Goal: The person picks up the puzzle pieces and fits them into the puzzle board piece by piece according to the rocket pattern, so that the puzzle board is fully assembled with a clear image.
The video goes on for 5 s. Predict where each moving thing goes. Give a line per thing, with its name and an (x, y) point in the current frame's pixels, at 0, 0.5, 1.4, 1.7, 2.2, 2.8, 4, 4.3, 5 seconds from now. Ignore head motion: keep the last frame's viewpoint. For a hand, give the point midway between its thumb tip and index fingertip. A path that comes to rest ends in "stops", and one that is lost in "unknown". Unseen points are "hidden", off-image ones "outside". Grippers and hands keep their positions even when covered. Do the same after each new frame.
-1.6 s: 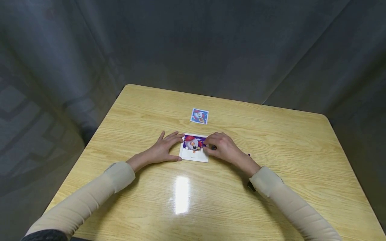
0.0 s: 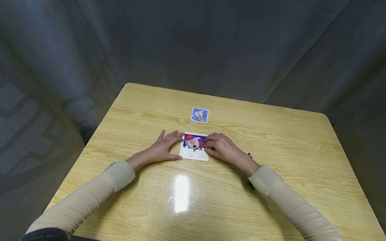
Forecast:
right hand: (206, 150) (205, 150) (205, 150) (219, 144) (220, 149) stops

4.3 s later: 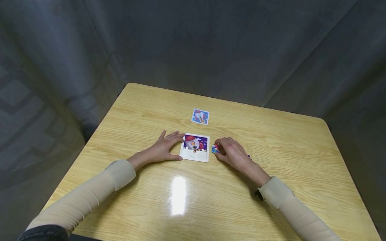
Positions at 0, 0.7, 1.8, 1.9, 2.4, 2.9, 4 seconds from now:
blue and red puzzle piece: (215, 149) (216, 149) (204, 148) (202, 148) (190, 151) (187, 151) hidden
right hand: (218, 149) (218, 150) (206, 150) (203, 150) (191, 151) (188, 152) unknown

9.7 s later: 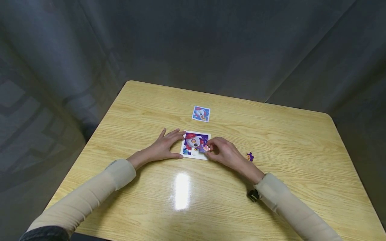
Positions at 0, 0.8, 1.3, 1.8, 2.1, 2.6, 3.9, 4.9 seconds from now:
purple and orange puzzle piece: (204, 149) (201, 150) (198, 151) (196, 151) stops
right hand: (209, 151) (205, 151) (202, 153) (201, 154) (201, 154) (200, 153) (258, 159) (253, 158)

